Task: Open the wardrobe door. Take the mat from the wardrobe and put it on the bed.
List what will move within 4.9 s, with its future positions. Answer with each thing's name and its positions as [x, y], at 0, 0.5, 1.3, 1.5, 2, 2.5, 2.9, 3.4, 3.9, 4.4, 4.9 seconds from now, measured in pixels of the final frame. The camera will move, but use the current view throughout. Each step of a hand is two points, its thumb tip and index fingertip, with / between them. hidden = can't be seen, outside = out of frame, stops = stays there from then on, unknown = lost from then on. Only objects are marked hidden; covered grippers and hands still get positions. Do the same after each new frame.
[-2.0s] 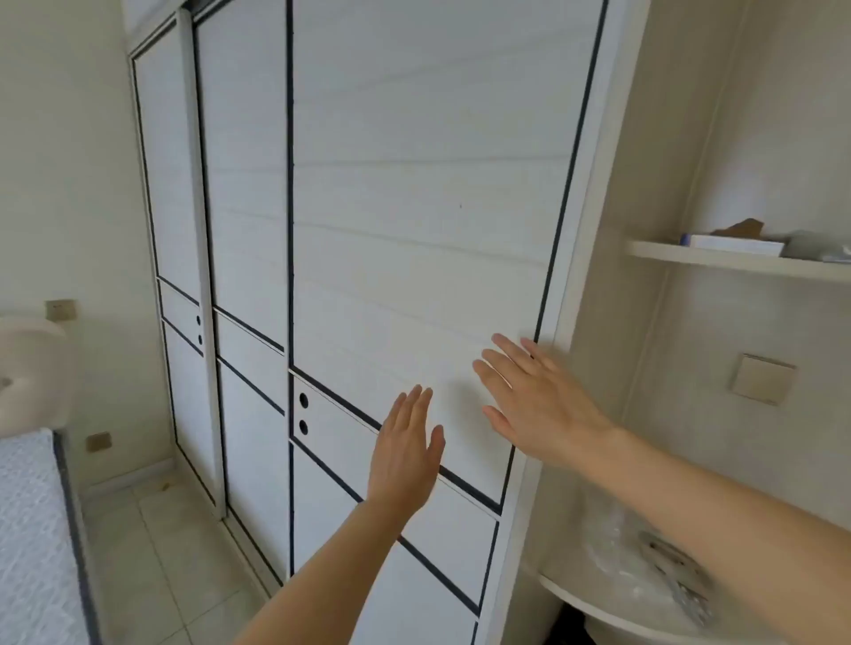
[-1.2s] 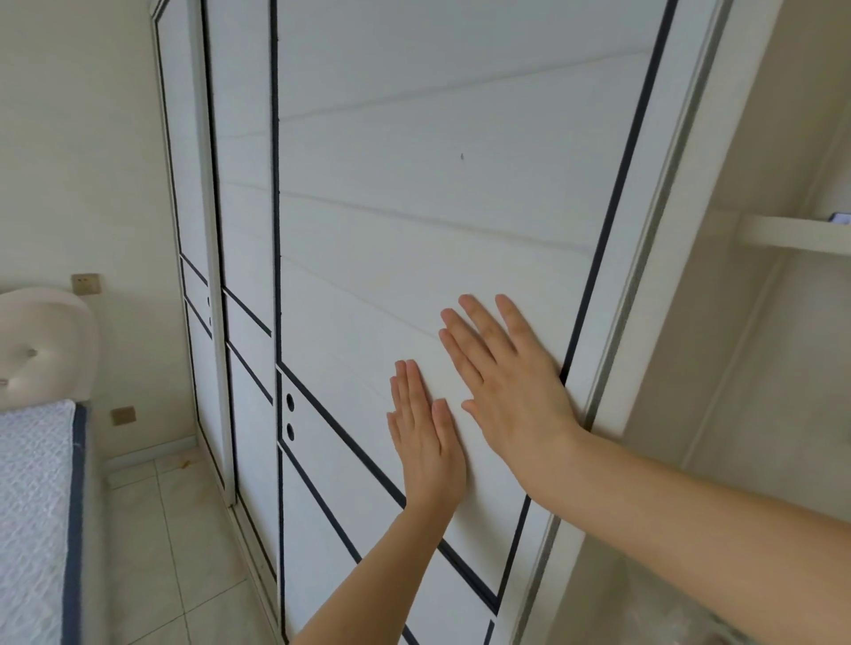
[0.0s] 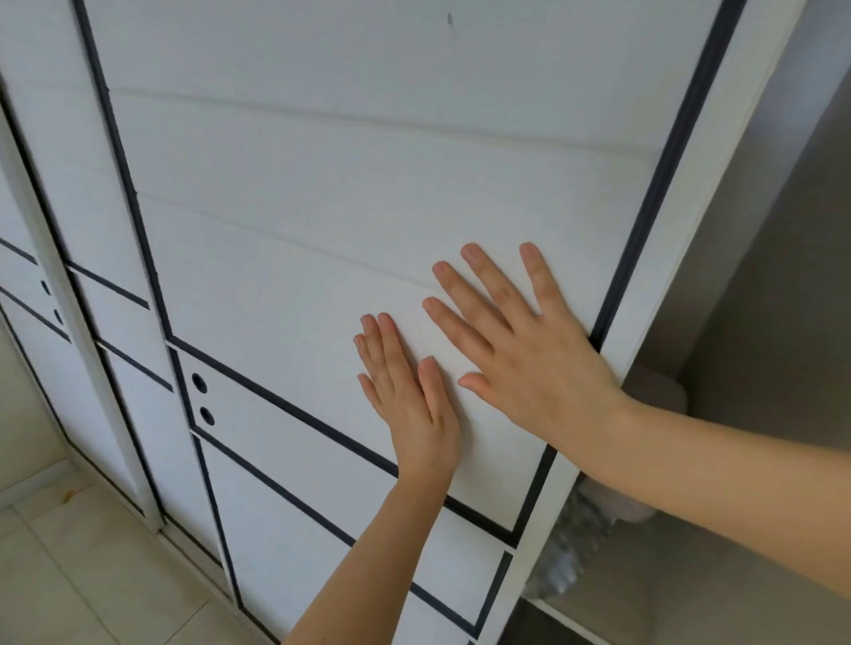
white sliding wardrobe door with black trim: [372, 259] [244, 223] [96, 164] [68, 155] [30, 148] [7, 143] [181, 200] stops
gray mat with blue quilted panel: [652, 399] [652, 399] [652, 399] [652, 399] [652, 399] [652, 399] [652, 399] [652, 399] [482, 373] [490, 390] [489, 390]
left hand: [418, 361]/[380, 319] [310, 317]/[280, 283] [195, 271]/[170, 243] [177, 264]/[155, 237] [160, 257]/[138, 230] [151, 254]/[137, 230] [137, 259]/[146, 241] [344, 334]/[352, 324] [428, 338]/[382, 336] [430, 355]/[382, 345] [430, 355]/[386, 342]
right hand: [451, 372]/[426, 283] [329, 317]/[299, 241] [202, 269]/[159, 208] [189, 263]/[142, 204] [164, 253]/[124, 198] [146, 240]/[131, 197] [154, 238]/[159, 225] [388, 332]/[401, 321] [463, 338]/[476, 327] [484, 319]/[498, 308] [487, 314]/[508, 309]

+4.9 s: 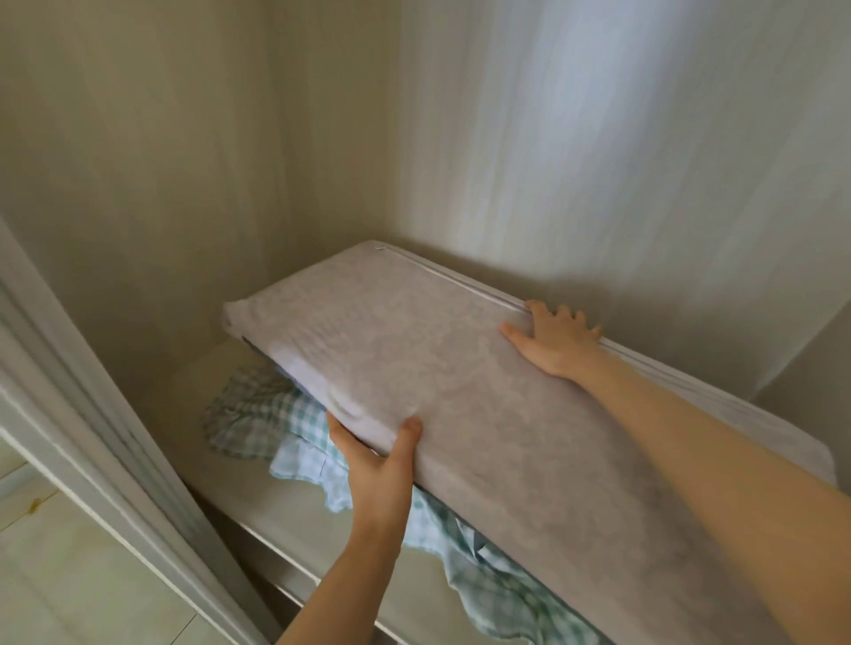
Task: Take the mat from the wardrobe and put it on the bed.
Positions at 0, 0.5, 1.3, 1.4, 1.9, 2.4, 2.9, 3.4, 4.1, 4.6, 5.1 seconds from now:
gray mat with blue quilted panel: [505, 426] [478, 411] [417, 545] [413, 584] hidden hidden hidden hidden outside outside outside
left hand: [417, 417]/[346, 391] [353, 404]/[204, 335] unknown
right hand: [503, 324]/[532, 309] [562, 268]/[601, 264] [662, 400]/[702, 370] [661, 439]/[702, 395] unknown

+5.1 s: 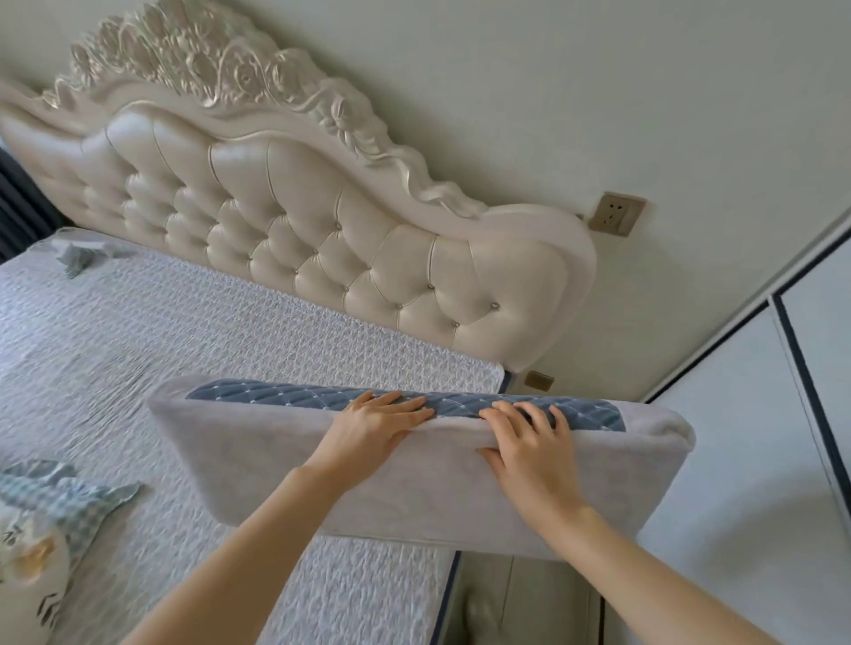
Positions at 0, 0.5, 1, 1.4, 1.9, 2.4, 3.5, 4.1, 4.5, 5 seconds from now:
gray mat with blue quilted panel: [425, 472] [413, 355] [405, 362] [397, 400] [383, 474] [374, 480] [344, 379] [336, 363] [336, 356] [334, 354]
left hand: [408, 424]/[426, 414] [399, 340]/[416, 322] [404, 348]/[401, 349] [380, 391]/[345, 383] [359, 481]/[327, 522] [341, 502]/[326, 548] [344, 395]/[319, 432] [340, 373]/[305, 408] [372, 397]/[338, 414] [374, 460]/[361, 461]
right hand: [490, 461]/[491, 419] [464, 356]/[463, 329] [443, 353]/[447, 335] [433, 393]/[447, 372] [404, 426]/[401, 399] [386, 424]/[386, 393] [376, 345]/[388, 321] [384, 337]/[391, 316] [391, 355]/[391, 335] [386, 406]/[377, 400]

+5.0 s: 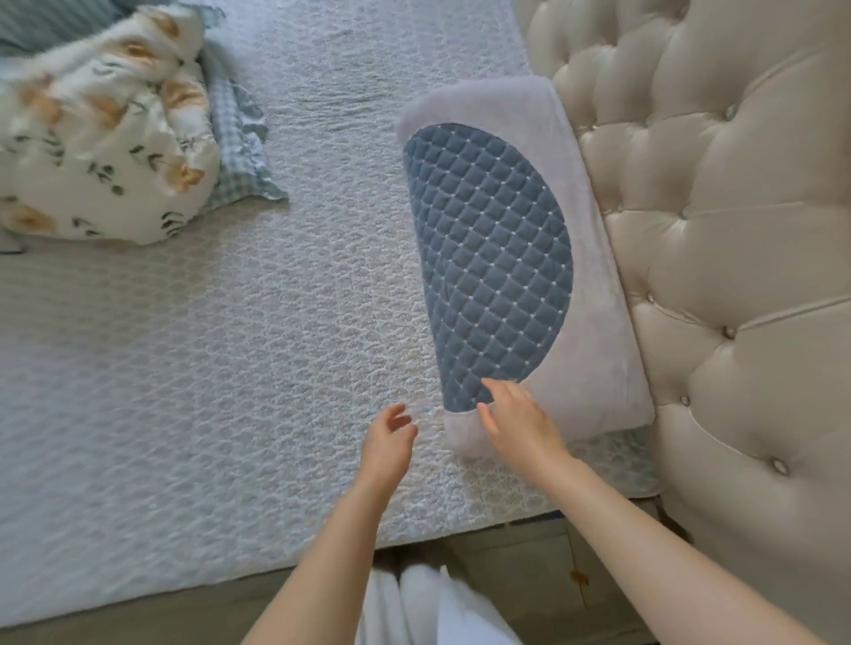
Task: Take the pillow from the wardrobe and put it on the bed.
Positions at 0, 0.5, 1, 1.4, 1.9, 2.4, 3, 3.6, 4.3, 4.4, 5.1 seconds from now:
left hand: [411, 426]/[405, 405] outside/[84, 632] outside outside unknown
right hand: [482, 401]/[486, 376] [183, 576]/[184, 539] outside outside unknown

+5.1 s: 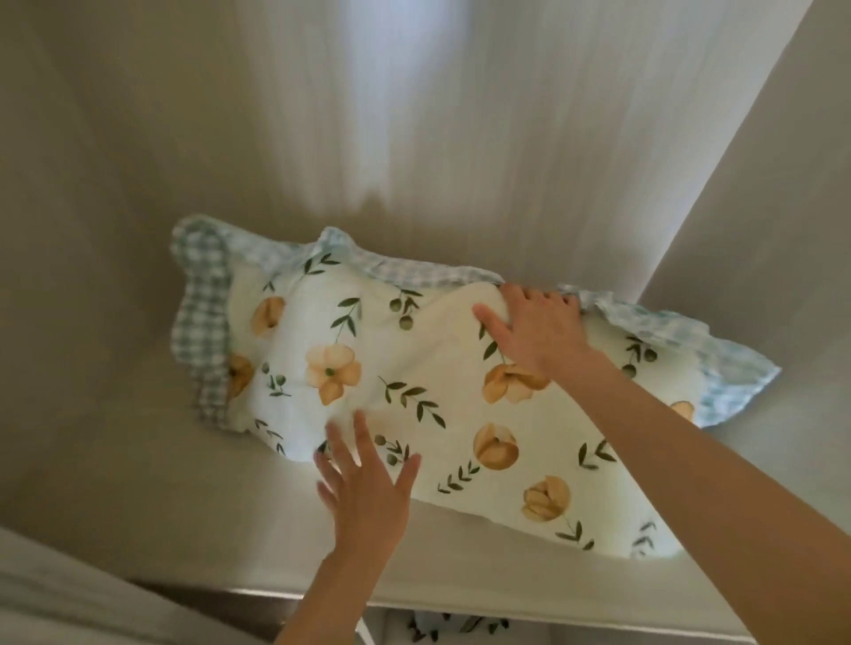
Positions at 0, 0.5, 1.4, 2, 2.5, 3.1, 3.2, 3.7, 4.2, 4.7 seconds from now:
floral pillow with green gingham back: [452, 392] [446, 497] outside hidden hidden hidden hidden hidden hidden hidden
left hand: [411, 448]/[354, 410] [397, 482]/[310, 451] [436, 602]/[328, 616] unknown
right hand: [481, 307]/[508, 291] [499, 404]/[514, 406] [550, 470]/[547, 437] outside unknown

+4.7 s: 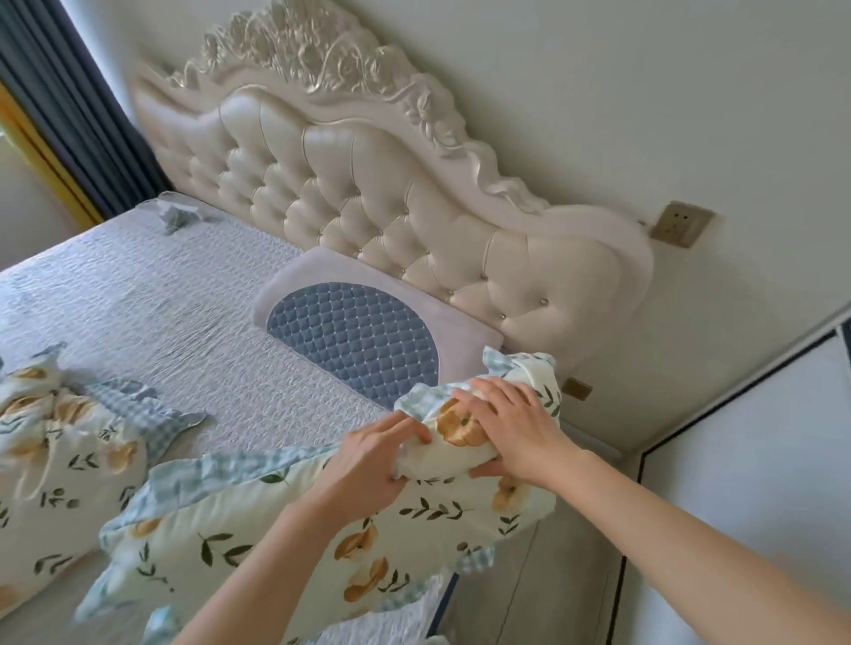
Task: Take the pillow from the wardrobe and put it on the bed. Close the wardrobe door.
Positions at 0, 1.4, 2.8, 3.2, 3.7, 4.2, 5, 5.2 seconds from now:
floral pillow with green gingham back: [359, 512] [392, 359] [392, 340] [395, 332] [395, 332] [395, 332] hidden hidden
left hand: [398, 477]/[428, 441] [394, 341]/[372, 351] [415, 351]/[398, 354] [421, 368]/[421, 367] [401, 493]/[402, 478] outside unknown
right hand: [465, 474]/[456, 386] [446, 301]/[455, 295] [452, 291]/[450, 274] [441, 324]/[432, 319] [405, 406]/[389, 407] outside unknown

